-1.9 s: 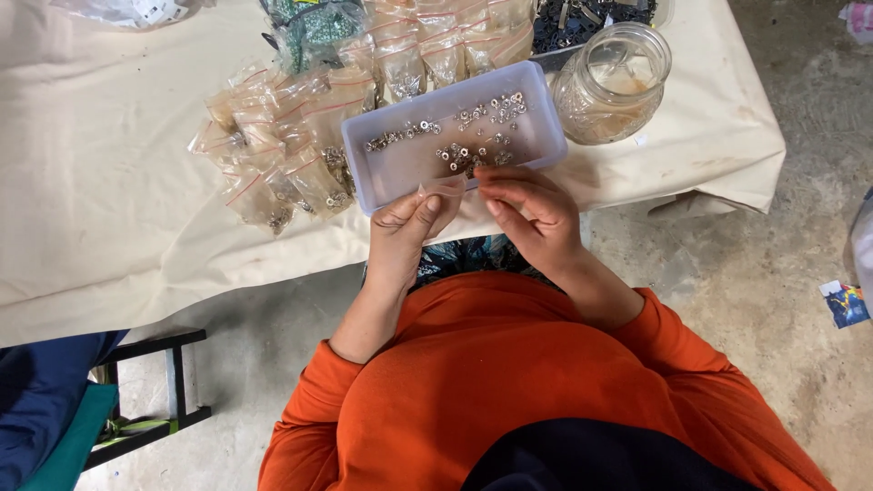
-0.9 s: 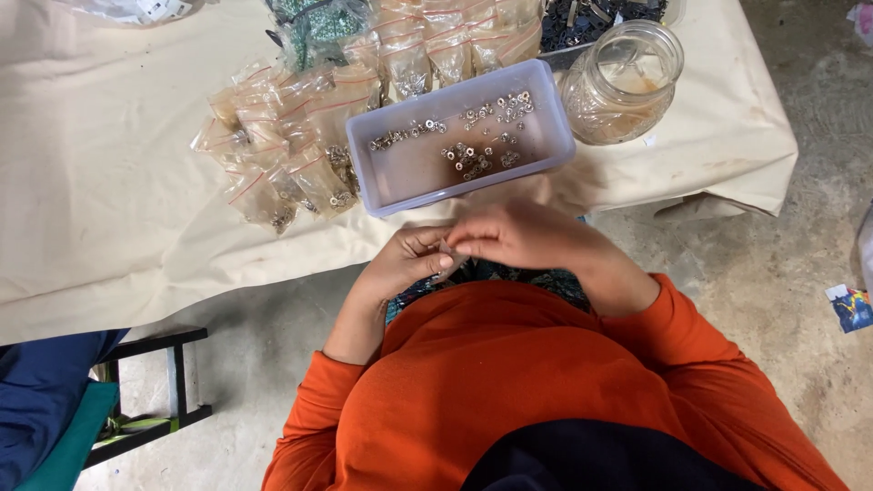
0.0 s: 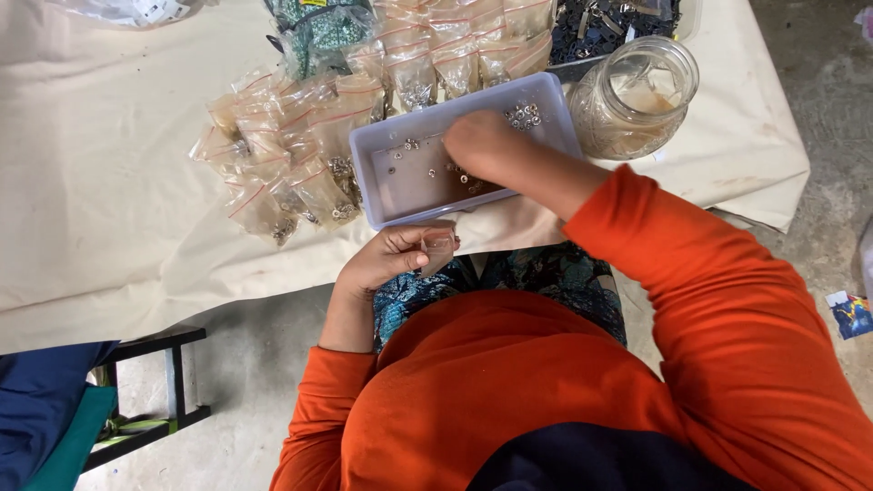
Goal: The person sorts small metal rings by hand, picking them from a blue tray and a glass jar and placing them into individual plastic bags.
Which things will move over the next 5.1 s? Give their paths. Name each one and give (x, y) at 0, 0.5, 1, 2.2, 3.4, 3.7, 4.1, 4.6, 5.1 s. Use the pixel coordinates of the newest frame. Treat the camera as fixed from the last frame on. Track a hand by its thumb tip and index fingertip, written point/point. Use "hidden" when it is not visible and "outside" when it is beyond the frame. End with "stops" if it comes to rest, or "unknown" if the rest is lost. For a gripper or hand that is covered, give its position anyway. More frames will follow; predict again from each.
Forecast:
small clear zip bag: (436, 251) (437, 253) (437, 253) (392, 166) (426, 159) stops
pinch of small metal rings: hidden hidden hidden (471, 151) (442, 110) (444, 114) (440, 124) (444, 116) (441, 125)
left hand: (433, 260)/(449, 228) (429, 260)/(445, 228) (431, 260)/(447, 229) (382, 180)/(379, 139) (442, 163)/(429, 126) stops
right hand: (454, 143)/(460, 151) (504, 116)/(495, 121) (479, 142)/(472, 149) (471, 149)/(468, 140) (433, 117)/(424, 109) (450, 123)/(427, 113) (435, 118)/(431, 110) (450, 117)/(428, 110) (440, 119)/(425, 113)

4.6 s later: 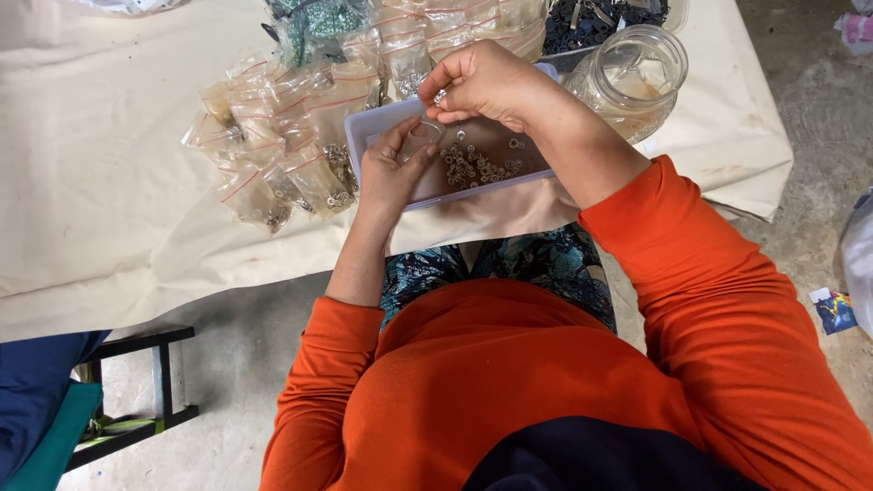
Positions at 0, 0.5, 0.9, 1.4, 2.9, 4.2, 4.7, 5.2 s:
small clear zip bag: (421, 146) (422, 146) (421, 145) (423, 145) (413, 145) (430, 145) (438, 139) (435, 139)
pinch of small metal rings: (441, 100) (438, 109) (432, 118) hidden hidden hidden hidden hidden
pinch of small metal rings: hidden hidden hidden hidden hidden (479, 143) (465, 102) (446, 115)
left hand: (434, 148)/(422, 117) (435, 147)/(423, 117) (437, 147)/(424, 116) (435, 148)/(423, 119) (424, 148)/(410, 118) (443, 145)/(428, 114) (452, 144)/(434, 110) (452, 143)/(436, 111)
right hand: (446, 105)/(424, 97) (436, 107)/(421, 101) (437, 108)/(418, 109) (445, 107)/(417, 105) (467, 175)/(462, 177) (463, 127)/(457, 127) (462, 107)/(448, 99) (447, 111)/(431, 111)

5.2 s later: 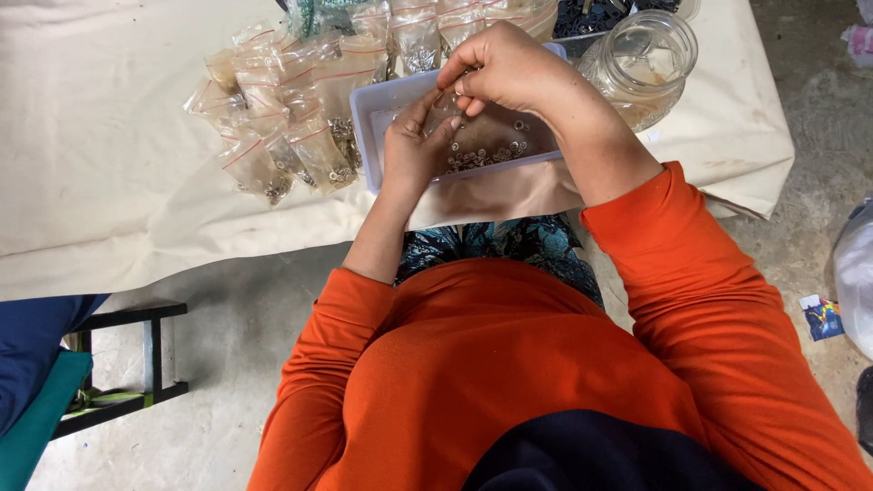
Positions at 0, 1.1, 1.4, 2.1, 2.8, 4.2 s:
small clear zip bag: (442, 115) (443, 114) (442, 113) (441, 114) (435, 109) (423, 125)
left hand: (459, 120)/(444, 87) (457, 118)/(444, 84) (456, 117)/(446, 87) (455, 118)/(444, 89) (446, 112)/(435, 86) (428, 127)/(410, 95)
right hand: (456, 86)/(439, 85) (467, 79)/(440, 80) (460, 83)/(439, 87) (470, 71)/(440, 78) (444, 63)/(430, 63) (471, 159)/(461, 157)

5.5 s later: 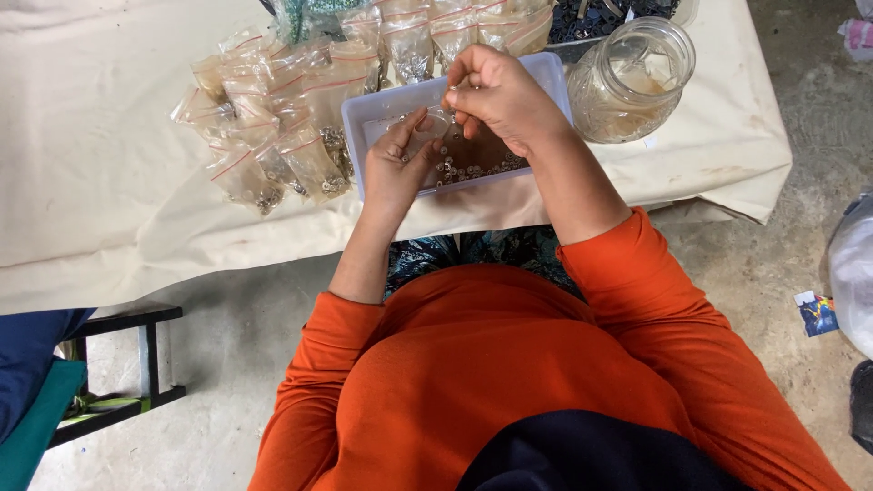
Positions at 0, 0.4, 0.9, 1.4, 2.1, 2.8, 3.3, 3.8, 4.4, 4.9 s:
small clear zip bag: (428, 135) (425, 133) (424, 134) (425, 133) (424, 133) (419, 133) (378, 121) (360, 121) (382, 125) (390, 129)
pinch of small metal rings: (452, 95) (440, 94) (449, 94) (435, 107) hidden hidden hidden hidden hidden hidden
left hand: (438, 144)/(426, 108) (436, 140)/(424, 104) (435, 139)/(425, 105) (435, 139)/(425, 106) (436, 139)/(425, 105) (428, 137)/(414, 105) (387, 124)/(370, 91) (367, 125)/(346, 90) (388, 130)/(370, 99) (397, 134)/(381, 103)
right hand: (446, 97)/(450, 85) (438, 90)/(443, 79) (457, 106)/(432, 92) (445, 108)/(399, 100) (435, 104)/(386, 83) (505, 129)/(509, 134) (501, 127)/(501, 134) (393, 125)/(405, 136) (464, 126)/(449, 127) (452, 168)/(441, 151)

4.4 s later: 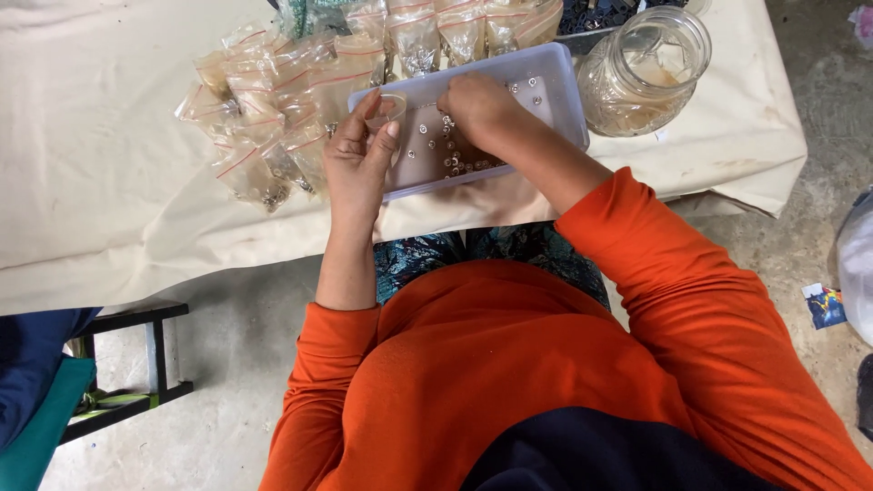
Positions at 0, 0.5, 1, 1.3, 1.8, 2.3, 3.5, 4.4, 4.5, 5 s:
small clear zip bag: (387, 120) (396, 124) (412, 130) (421, 134) (425, 135) (428, 136) (431, 177) (277, 184) (272, 185) (274, 178)
pinch of small metal rings: hidden hidden hidden (457, 124) (432, 111) (431, 110) hidden hidden hidden hidden
left hand: (394, 125)/(376, 93) (403, 129)/(386, 98) (420, 133)/(405, 101) (430, 141)/(415, 105) (435, 146)/(423, 108) (436, 144)/(422, 107) (432, 183)/(443, 181) (279, 192)/(233, 166) (277, 187)/(221, 166) (364, 187)/(304, 149)
right hand: (470, 120)/(455, 121) (459, 163)/(447, 146) (463, 163)/(455, 157) (458, 128)/(457, 123) (432, 114)/(437, 109) (433, 113)/(431, 112) (431, 158)/(424, 138) (486, 169)/(478, 141) (487, 172)/(477, 147) (652, 64)/(655, 80)

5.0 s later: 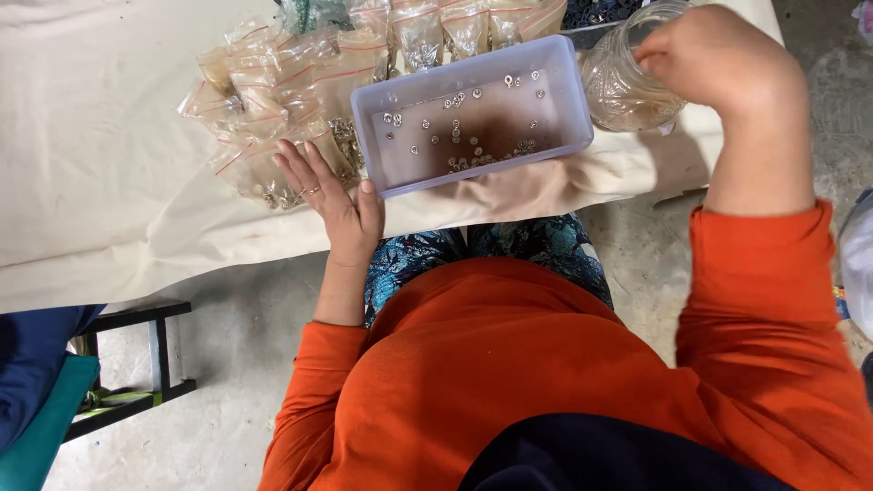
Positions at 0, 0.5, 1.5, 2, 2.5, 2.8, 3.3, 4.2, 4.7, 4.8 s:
small clear zip bag: hidden hidden (481, 167) (463, 190) (460, 223) (465, 242) (454, 237) (470, 266) stops
left hand: (364, 184)/(305, 145) (361, 181)/(308, 143) (468, 175)/(477, 149) (461, 183)/(454, 185) (473, 221)/(461, 217) (469, 218)/(476, 220) (466, 221)/(461, 215) (476, 293)/(493, 254) (466, 295)/(481, 259) (463, 294)/(478, 259)
right hand: (653, 59)/(655, 76) (655, 64)/(648, 77) (483, 156)/(489, 145) (491, 166)/(478, 147) (474, 209)/(478, 199) (475, 214)/(481, 210) (477, 227)/(476, 219) (474, 278)/(474, 286) (424, 144)/(416, 145) (414, 138)/(405, 143)

